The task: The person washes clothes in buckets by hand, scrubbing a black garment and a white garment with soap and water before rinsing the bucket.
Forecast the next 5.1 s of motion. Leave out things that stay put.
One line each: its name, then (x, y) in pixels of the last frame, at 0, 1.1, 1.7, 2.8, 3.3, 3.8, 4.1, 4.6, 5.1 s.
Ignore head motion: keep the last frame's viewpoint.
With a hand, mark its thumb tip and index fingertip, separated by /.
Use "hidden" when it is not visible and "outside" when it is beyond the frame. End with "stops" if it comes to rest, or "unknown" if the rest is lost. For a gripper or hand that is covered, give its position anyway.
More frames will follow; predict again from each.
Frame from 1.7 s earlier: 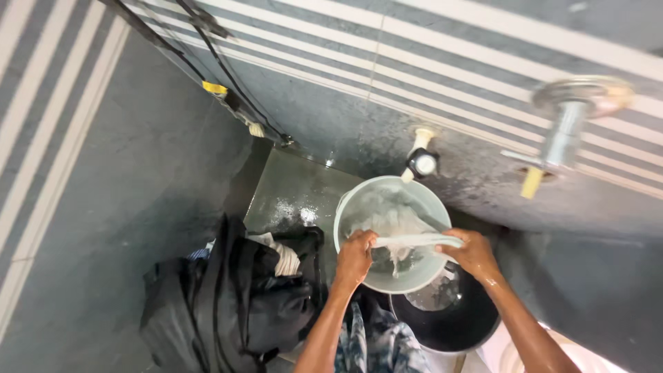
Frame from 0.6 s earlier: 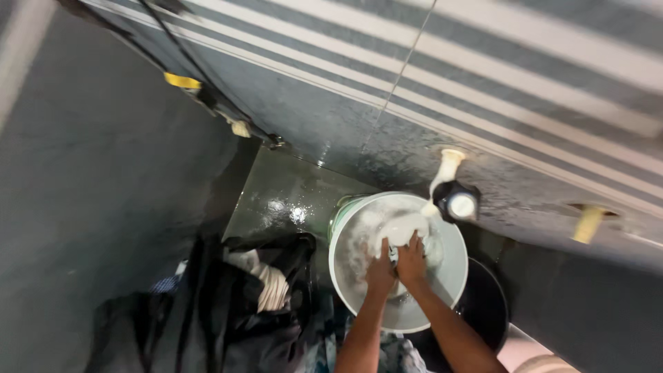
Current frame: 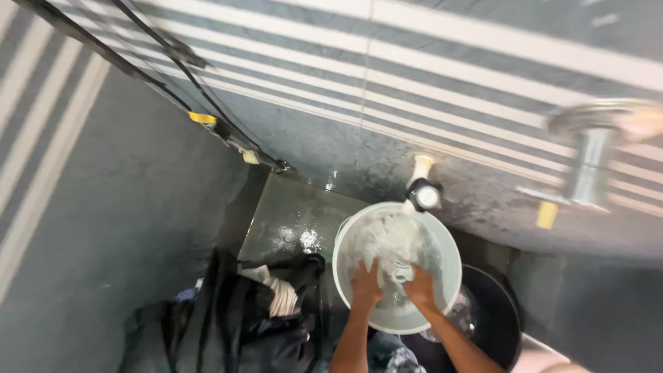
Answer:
white garment: (394, 259) (427, 286) (387, 257) (467, 310) (496, 311) (486, 283) (497, 264) (487, 262) (478, 239)
left hand: (381, 298)/(373, 259) (427, 303)/(424, 263) (387, 295)/(373, 261) (472, 368)/(444, 250) (531, 361)/(459, 225) outside/(470, 225) outside/(503, 218) (571, 343)/(546, 293) (521, 233)/(494, 236)
right hand: (405, 281)/(405, 269) (444, 331)/(468, 273) (398, 291)/(392, 255) (476, 344)/(469, 282) (491, 371)/(519, 273) (449, 330)/(469, 234) (433, 294)/(450, 227) (421, 276)/(423, 234) (428, 261)/(434, 238)

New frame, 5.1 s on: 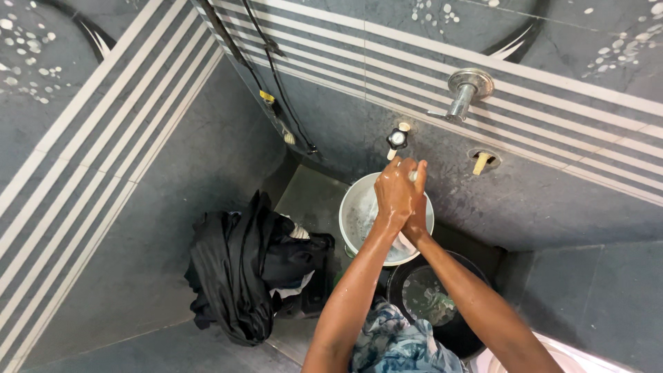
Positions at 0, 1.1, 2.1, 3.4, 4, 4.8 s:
white garment: (412, 178) (426, 198) (412, 188) (363, 201) (218, 242) (233, 264)
left hand: (424, 163)/(415, 168) (404, 218)/(405, 188) (401, 199)/(380, 179) (335, 220)/(323, 205) (226, 256)/(182, 234) (284, 276)/(243, 242)
right hand: (387, 198)/(394, 186) (415, 200)/(408, 187) (433, 201)/(404, 196) (383, 222)/(373, 184) (250, 224)/(258, 190) (304, 254)/(305, 219)

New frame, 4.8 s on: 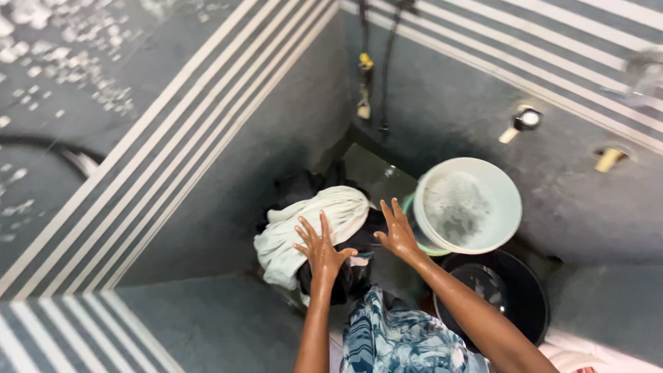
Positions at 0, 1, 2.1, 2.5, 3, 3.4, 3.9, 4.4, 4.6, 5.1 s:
black plastic basin: (491, 303) (491, 303) (485, 315) (479, 315) (457, 338) (451, 345) (489, 363) outside (560, 321) (492, 234)
left hand: (356, 255)/(321, 213) (552, 347)/(542, 305) (436, 320)/(429, 315) (445, 322)/(434, 321) (446, 341)/(439, 344) (483, 324)/(467, 311) (528, 342)/(512, 331) outside (547, 367)/(525, 338) (461, 283)/(447, 287)
right hand: (377, 236)/(384, 200) (542, 320)/(551, 289) (437, 347)/(440, 329) (447, 358)/(451, 343) (471, 371)/(468, 359) (488, 341)/(491, 341) (519, 358)/(525, 355) outside outside/(581, 352) (504, 319)/(498, 297)

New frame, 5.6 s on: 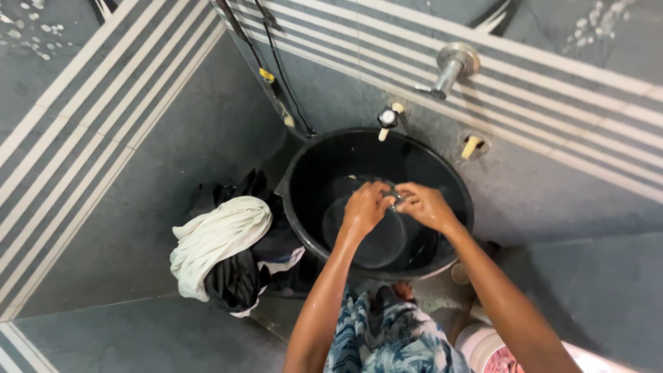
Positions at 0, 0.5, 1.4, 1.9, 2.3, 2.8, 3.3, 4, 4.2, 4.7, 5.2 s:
left hand: (392, 198)/(384, 189) (395, 131)/(400, 112) (386, 117)/(380, 124) (382, 117)/(379, 125) (388, 123)/(380, 128) (390, 139)/(374, 118) (392, 144)/(372, 116) (390, 144)/(374, 117) (388, 145)/(373, 117) (371, 168)/(363, 147) (327, 231)/(292, 223)
right hand: (397, 210)/(397, 189) (406, 143)/(403, 113) (390, 134)/(384, 104) (391, 131)/(378, 105) (391, 123)/(377, 112) (397, 127)/(374, 111) (394, 123)/(374, 111) (397, 123)/(377, 109) (383, 124)/(389, 104) (383, 165)/(398, 128) (404, 276)/(388, 258)

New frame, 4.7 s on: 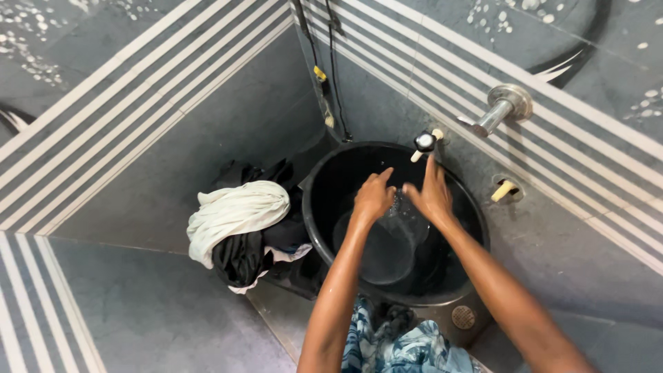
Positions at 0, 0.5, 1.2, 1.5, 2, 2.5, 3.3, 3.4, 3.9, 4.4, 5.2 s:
black plastic basin: (396, 223) (392, 229) (380, 254) (387, 253) (393, 251) (399, 255) (399, 255) (400, 250) (394, 250) (387, 242) (382, 243)
left hand: (391, 191)/(388, 168) (331, 239)/(301, 222) (310, 290)/(290, 260) (312, 281)/(296, 251) (331, 255)/(315, 231) (319, 262)/(310, 233) (329, 258)/(312, 235) (331, 254)/(314, 231) (316, 260)/(305, 234) (313, 258)/(299, 234) (308, 259)/(297, 233)
right hand: (403, 191)/(429, 159) (394, 305)/(384, 283) (384, 268)/(381, 263) (410, 255)/(403, 252) (343, 300)/(335, 280) (424, 246)/(419, 240) (428, 216)/(423, 219) (412, 248)/(408, 247) (345, 233)/(332, 219) (403, 244)/(408, 224) (350, 234)/(341, 226)

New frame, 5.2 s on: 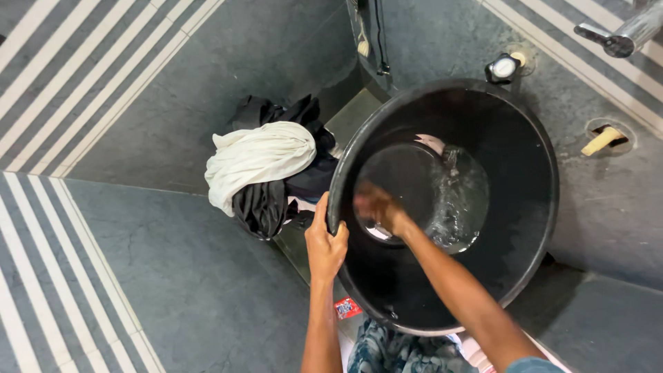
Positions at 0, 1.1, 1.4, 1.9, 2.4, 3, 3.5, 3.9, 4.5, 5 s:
black plastic basin: (441, 206) (451, 218) (450, 230) (432, 233) (445, 219) (499, 249) (513, 260) (525, 257) (517, 249) (517, 254)
left hand: (341, 223)/(328, 192) (359, 226)/(343, 196) (367, 233)/(347, 202) (383, 277)/(365, 234) outside outside outside outside outside outside
right hand: (382, 195)/(371, 186) (385, 259)/(379, 252) (384, 295)/(372, 275) (485, 280)/(494, 260) (425, 252)/(430, 235) (442, 238)/(448, 222) (450, 238)/(455, 223) (455, 240)/(461, 225) (459, 246)/(465, 231) (460, 247)/(465, 232)

